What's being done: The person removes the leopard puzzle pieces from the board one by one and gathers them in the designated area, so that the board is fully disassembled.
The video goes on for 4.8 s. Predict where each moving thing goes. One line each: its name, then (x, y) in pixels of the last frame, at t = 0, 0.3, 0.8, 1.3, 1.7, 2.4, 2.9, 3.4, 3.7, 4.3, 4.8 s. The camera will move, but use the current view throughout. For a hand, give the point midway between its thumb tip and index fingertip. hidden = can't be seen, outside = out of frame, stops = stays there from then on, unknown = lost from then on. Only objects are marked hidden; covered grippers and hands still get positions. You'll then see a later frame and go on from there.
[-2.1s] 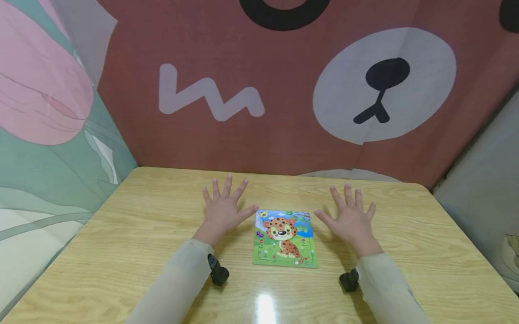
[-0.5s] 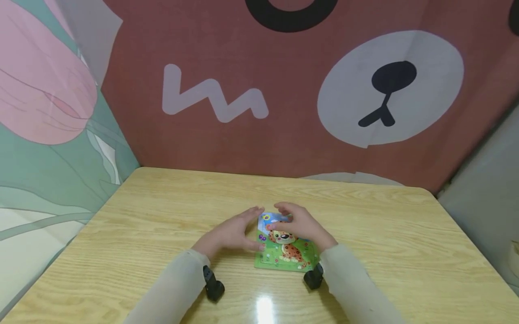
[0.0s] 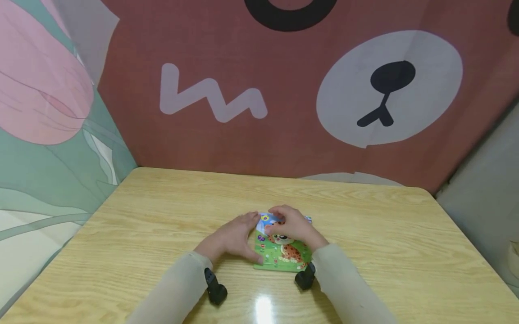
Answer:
puzzle piece with sky and leopard ear: (269, 225) (269, 225) (268, 224) (269, 223) (269, 223) (273, 216) (292, 206) (313, 208) (326, 211) (335, 217) (333, 218)
right hand: (268, 221) (266, 225) (267, 225) (266, 225) (266, 223) (271, 210) (290, 198) (311, 200) (324, 204) (335, 211) (334, 214)

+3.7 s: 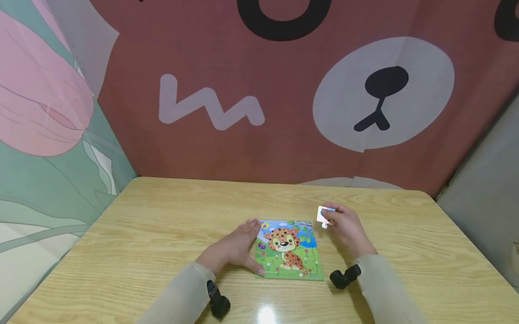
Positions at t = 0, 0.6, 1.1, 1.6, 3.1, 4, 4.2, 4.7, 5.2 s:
puzzle piece with sky and leopard ear: (325, 215) (335, 222) stops
right hand: (323, 209) (335, 216) (334, 219) (334, 218) (284, 223) (280, 229) stops

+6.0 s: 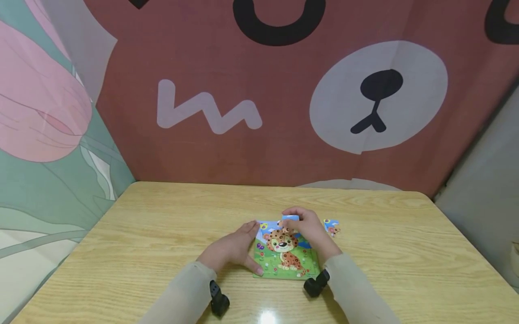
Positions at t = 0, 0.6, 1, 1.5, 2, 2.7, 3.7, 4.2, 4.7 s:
puzzle piece with leopard forehead: (289, 222) (311, 218) (327, 218) (349, 222) (355, 224) (351, 226) stops
right hand: (283, 218) (306, 213) (324, 213) (346, 215) (352, 217) (353, 221) (348, 213) (331, 212) (312, 219)

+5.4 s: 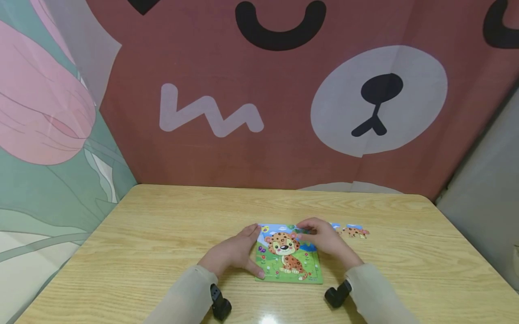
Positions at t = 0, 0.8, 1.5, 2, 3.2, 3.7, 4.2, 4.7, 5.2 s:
puzzle piece with green leaves: (305, 238) (303, 237) (302, 236) (301, 233) (308, 227) (322, 226) (336, 226) (354, 225) (369, 228)
right hand: (299, 232) (294, 237) (294, 237) (294, 235) (304, 223) (317, 220) (331, 219) (349, 218) (363, 219)

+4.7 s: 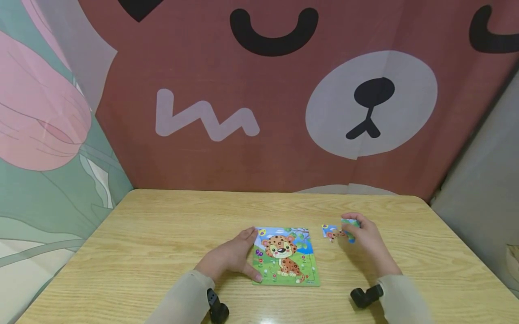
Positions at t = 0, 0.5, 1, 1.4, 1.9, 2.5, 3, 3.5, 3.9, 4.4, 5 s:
puzzle piece with green leaves: (349, 227) (365, 229) (375, 231) stops
right hand: (345, 220) (359, 220) (371, 223) (372, 224) (370, 226) (375, 224) (371, 216) (355, 207) (338, 207) (315, 212) (287, 227)

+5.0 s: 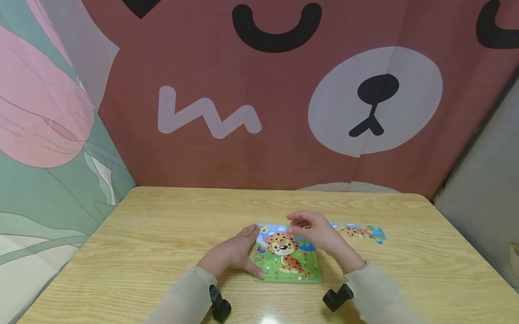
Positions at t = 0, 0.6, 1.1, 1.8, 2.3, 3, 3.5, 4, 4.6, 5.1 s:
puzzle piece with leopard cheek and grass: (270, 253) (270, 253) (270, 253) (271, 250) (271, 249) (269, 245) (280, 237) (296, 231) (317, 231) (332, 234)
right hand: (289, 225) (274, 239) (272, 248) (273, 249) (273, 248) (267, 245) (275, 234) (297, 226) (319, 225) (335, 228)

